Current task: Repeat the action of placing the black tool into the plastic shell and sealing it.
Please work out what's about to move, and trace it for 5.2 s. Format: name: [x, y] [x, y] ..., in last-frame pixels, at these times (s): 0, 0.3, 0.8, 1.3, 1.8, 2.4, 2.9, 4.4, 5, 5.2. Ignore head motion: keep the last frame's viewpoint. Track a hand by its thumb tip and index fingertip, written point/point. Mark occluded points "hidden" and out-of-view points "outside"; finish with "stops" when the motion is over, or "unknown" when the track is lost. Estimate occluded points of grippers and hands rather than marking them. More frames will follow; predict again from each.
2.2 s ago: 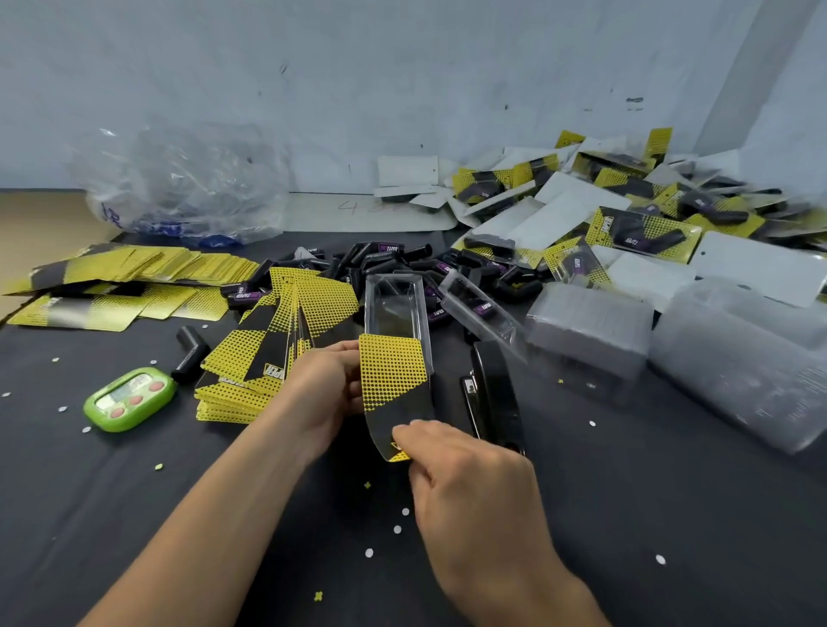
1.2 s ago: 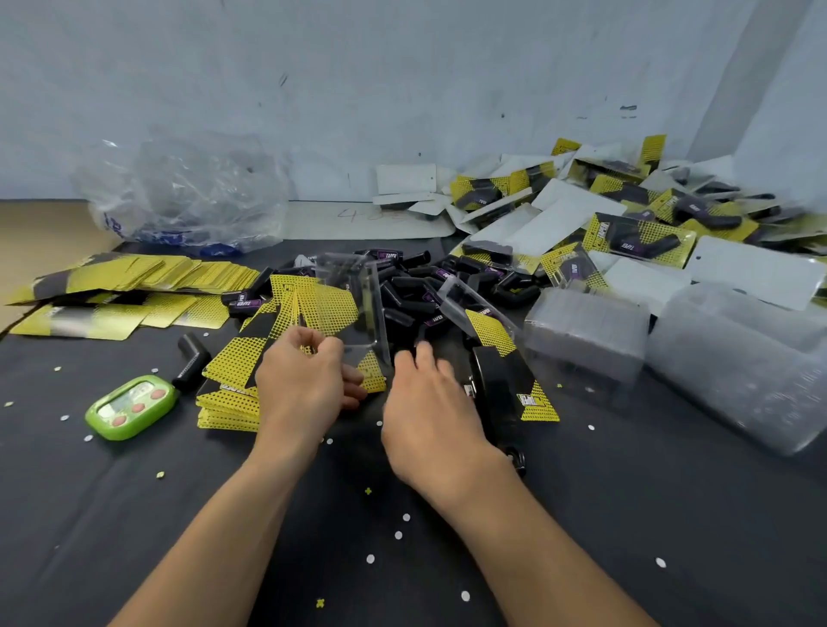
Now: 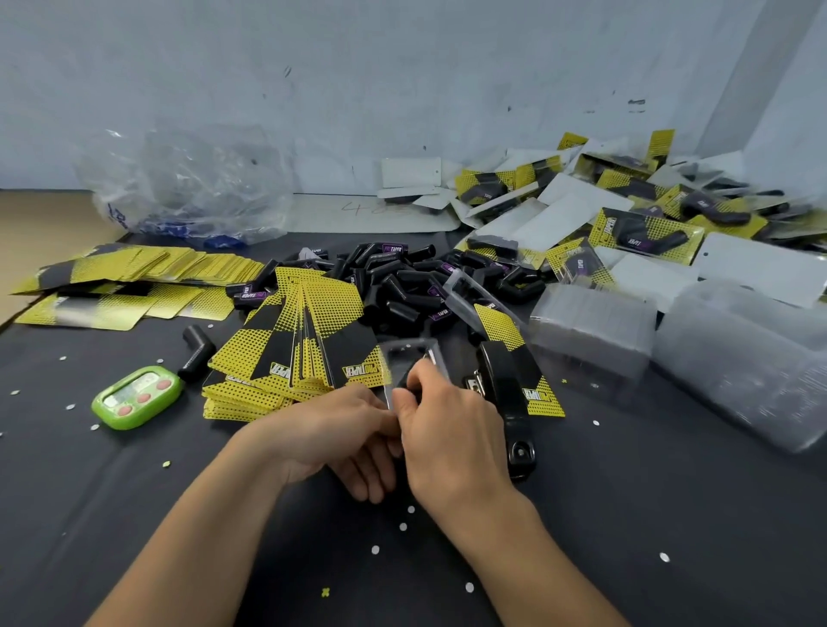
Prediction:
clear plastic blister shell: [408, 372] [407, 377] [427, 386] [429, 386] [421, 377] [423, 381] [424, 375] [439, 402] [419, 363] [404, 370]
yellow and black backing card: [519, 361] [519, 361] [521, 360] [541, 318] [455, 493] [458, 477] [460, 483] [435, 408] [403, 368] [398, 379]
black angled tool: [406, 374] [409, 378] [416, 372] [422, 375] [413, 373] [415, 378] [418, 374] hidden [422, 364] [408, 364]
left hand: [399, 425]/[394, 458] [401, 422]/[398, 453] [414, 395]/[398, 421] [403, 396]/[399, 418] [408, 403]/[409, 421] [401, 409]/[404, 418] [401, 408]/[406, 419] [407, 445]/[419, 436] [410, 331]/[441, 359] [398, 336]/[434, 376]
right hand: [396, 380]/[407, 391] [423, 395]/[414, 406] [549, 423]/[503, 344] [601, 347]/[572, 331] [466, 536]/[431, 519] [481, 529]/[473, 547] [472, 533]/[438, 531] [439, 448]/[425, 440] [399, 457]/[402, 429] [385, 461]/[399, 403]

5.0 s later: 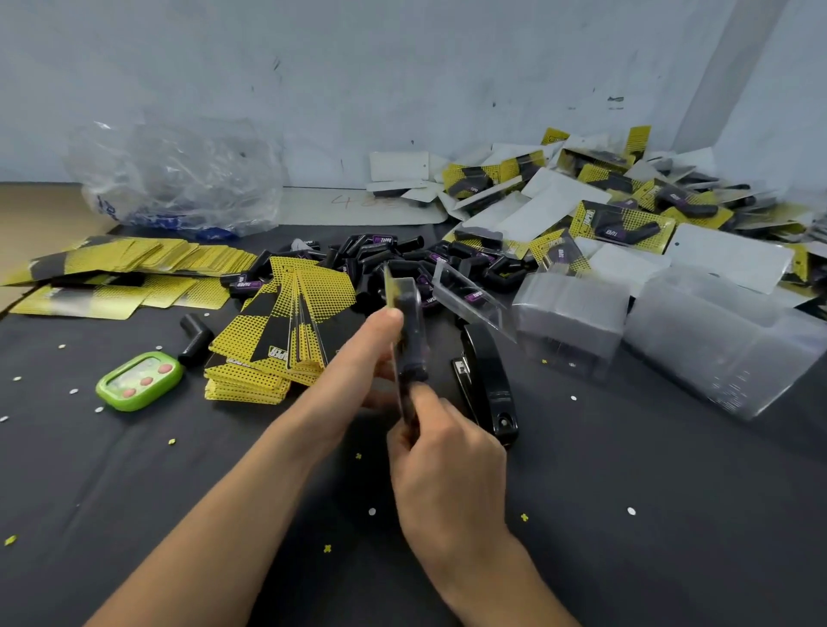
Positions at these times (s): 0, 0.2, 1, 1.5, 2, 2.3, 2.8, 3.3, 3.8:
clear plastic blister shell: [410, 343] [395, 350] [421, 373] [394, 353] [371, 321] [378, 316] [397, 321] [400, 327] [382, 332]
yellow and black backing card: [394, 346] [390, 358] [426, 367] [394, 347] [373, 313] [382, 308] [401, 315] [404, 318] [380, 326]
black angled tool: [412, 343] [399, 344] [422, 353] [393, 337] [367, 313] [373, 306] [391, 317] [394, 318] [373, 316]
black stapler: [487, 384] [487, 384] [487, 384] [480, 390] [452, 438] [453, 415] [445, 426] [452, 430] [485, 417]
left hand: [401, 312]/[430, 341] [389, 319]/[424, 356] [418, 341]/[439, 349] [388, 330]/[393, 332] [356, 305]/[372, 295] [358, 299]/[380, 294] [380, 309]/[405, 304] [383, 311]/[406, 306] [365, 301]/[380, 302]
right hand: [392, 429]/[394, 403] [379, 433]/[391, 380] [418, 408]/[418, 405] [464, 336]/[482, 386] [419, 478]/[444, 423] [424, 445]/[437, 392] [406, 430]/[423, 390] [412, 411]/[424, 402] [458, 372]/[489, 347]

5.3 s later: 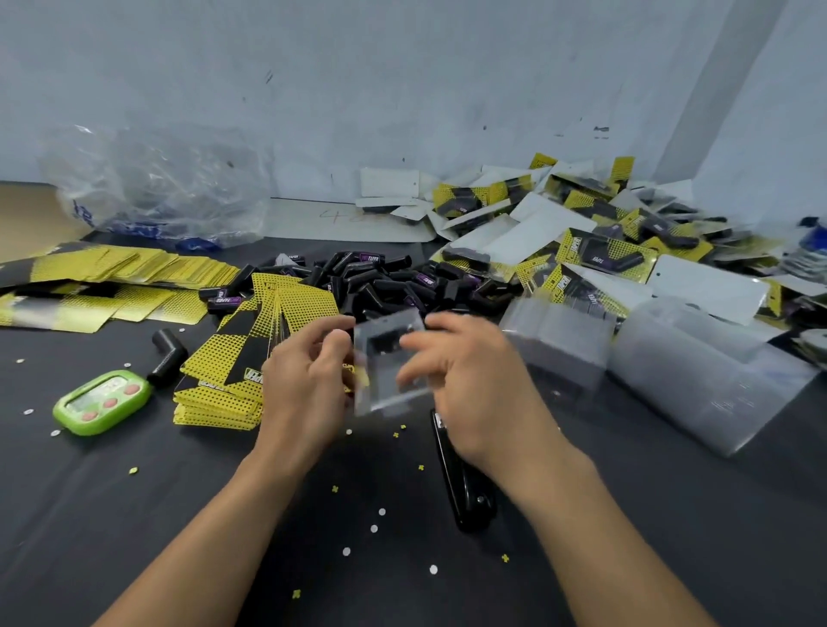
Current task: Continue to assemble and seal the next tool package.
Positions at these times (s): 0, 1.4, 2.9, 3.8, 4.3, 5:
clear plastic blister shell: [392, 362] [395, 399] [420, 388] [403, 392] [385, 392] [372, 445]
black angled tool: hidden [394, 378] hidden [386, 396] [357, 391] [375, 381]
yellow and black backing card: hidden hidden [301, 337] [394, 266] [497, 359] [510, 438]
left hand: [342, 333]/[362, 324] [359, 378]/[370, 354] [372, 399]/[366, 371] [390, 406]/[407, 342] [333, 405]/[371, 356] [379, 412]/[407, 388]
right hand: [431, 368]/[397, 379] [406, 343]/[395, 357] [295, 364]/[325, 355] [447, 297]/[431, 289] [553, 381]/[533, 365] [384, 420]/[379, 400]

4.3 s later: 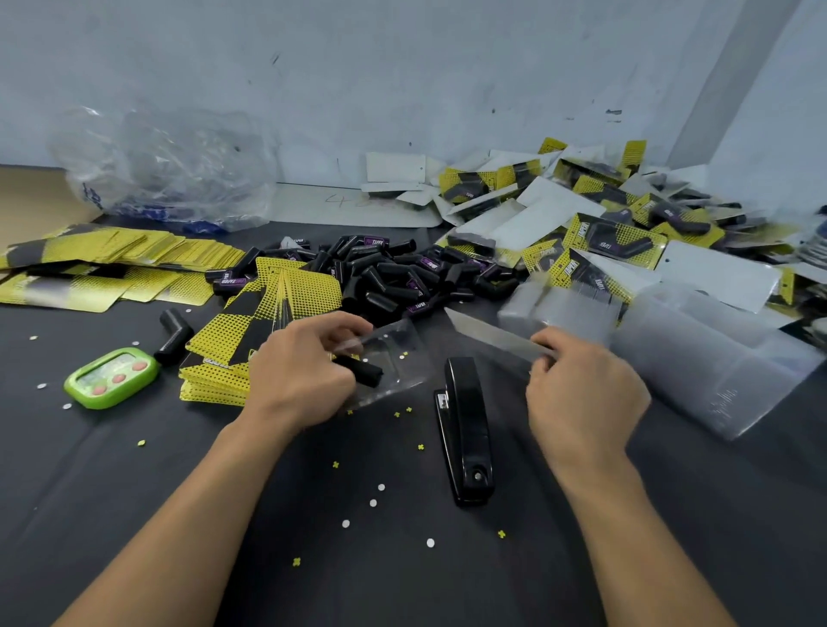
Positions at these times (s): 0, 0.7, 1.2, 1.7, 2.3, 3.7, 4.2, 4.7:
clear plastic blister shell: [384, 365] [370, 417] [363, 417] [363, 417] [363, 417] [364, 311] [382, 343] [375, 349]
black angled tool: [359, 370] [377, 360] [391, 351] [370, 336] [364, 369] [370, 316] [374, 333] [372, 338]
yellow and black backing card: [498, 336] [503, 404] [503, 404] [503, 404] [503, 404] hidden [487, 387] [549, 307]
left hand: [335, 382]/[373, 335] [381, 391]/[409, 368] [354, 322]/[377, 332] [358, 310]/[376, 315] [331, 383]/[386, 336] [349, 303]/[403, 310] [359, 310]/[396, 324] [353, 313]/[391, 328]
right hand: [555, 363]/[535, 347] [385, 397]/[381, 378] [397, 319]/[387, 329] [363, 340]/[370, 339] [383, 371]/[379, 359] [343, 351]/[379, 328] [469, 429]/[490, 380] [570, 367]/[541, 355]

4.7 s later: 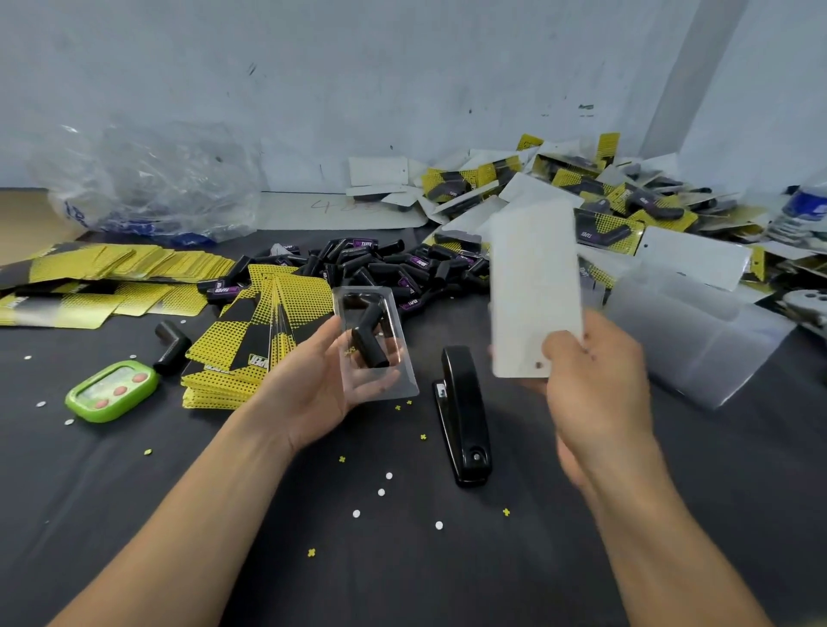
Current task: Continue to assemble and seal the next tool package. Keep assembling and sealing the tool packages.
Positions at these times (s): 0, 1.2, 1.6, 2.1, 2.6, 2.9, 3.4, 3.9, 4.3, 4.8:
clear plastic blister shell: [375, 343] [415, 382] [429, 366] [428, 369] [432, 373] [423, 372] [429, 371] [433, 363] [440, 364] [444, 358]
black angled tool: [368, 336] [421, 371] [421, 365] [415, 361] [417, 362] [411, 362] [414, 363] [415, 358] [424, 362] [422, 353]
yellow and black backing card: [535, 288] [482, 378] [446, 436] [459, 442] [453, 458] [464, 443] [470, 451] [477, 447] [485, 471] [487, 453]
left hand: [348, 314]/[386, 326] [387, 361]/[378, 357] [387, 369]/[382, 373] [384, 365]/[390, 365] [391, 373]/[399, 365] [389, 372]/[395, 366] [387, 370]/[403, 376] [389, 381]/[394, 365] [396, 382]/[392, 349] [406, 389]/[400, 331]
right hand: [559, 349]/[531, 340] [495, 409]/[484, 389] [444, 470]/[429, 475] [464, 481]/[455, 491] [464, 501]/[443, 502] [468, 493]/[462, 497] [481, 497]/[456, 491] [488, 483]/[464, 448] [468, 462]/[450, 443] [458, 436]/[455, 438]

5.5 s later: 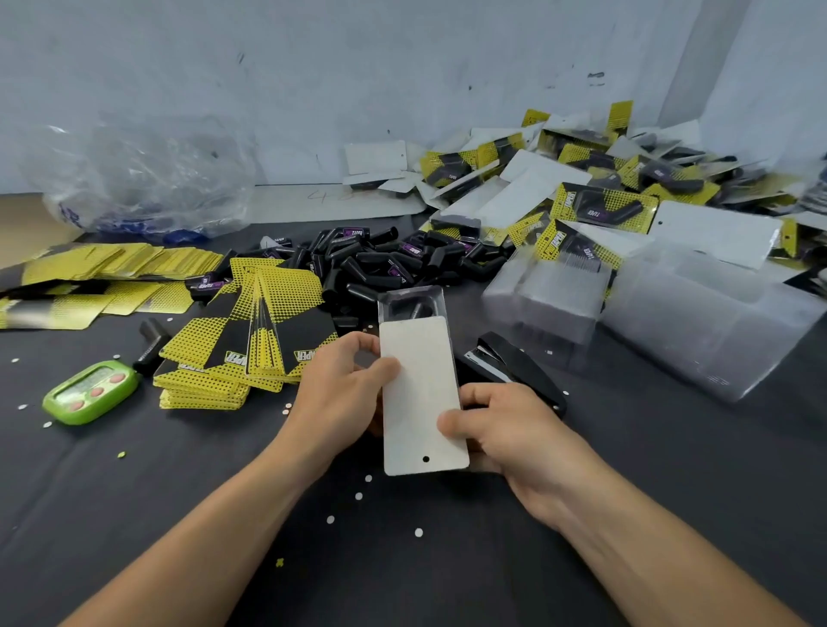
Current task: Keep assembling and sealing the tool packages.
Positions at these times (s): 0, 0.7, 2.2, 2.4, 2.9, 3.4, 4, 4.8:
black stapler: [513, 371] [513, 371] [492, 379] [472, 406] [462, 427] [438, 432] [427, 439] [433, 439]
clear plastic blister shell: [415, 343] [402, 376] [383, 356] [373, 344] [379, 345] [367, 325] [380, 327] [380, 330]
black angled tool: [419, 312] hidden [378, 338] [367, 325] [374, 328] [356, 307] [371, 311] [373, 312]
yellow and black backing card: [423, 394] [404, 379] [384, 349] [371, 335] [378, 338] [367, 320] [382, 318] [382, 321]
left hand: [389, 353]/[393, 351] [383, 335]/[380, 310] [375, 354]/[378, 325] [362, 342]/[361, 318] [369, 344]/[367, 317] [353, 324]/[352, 296] [366, 332]/[372, 299] [368, 332]/[370, 301]
right hand: [438, 424]/[429, 422] [443, 439]/[434, 436] [489, 374]/[503, 368] [474, 428]/[494, 394] [442, 435]/[434, 382] [406, 450]/[432, 417] [396, 423]/[404, 403] [395, 408]/[406, 406]

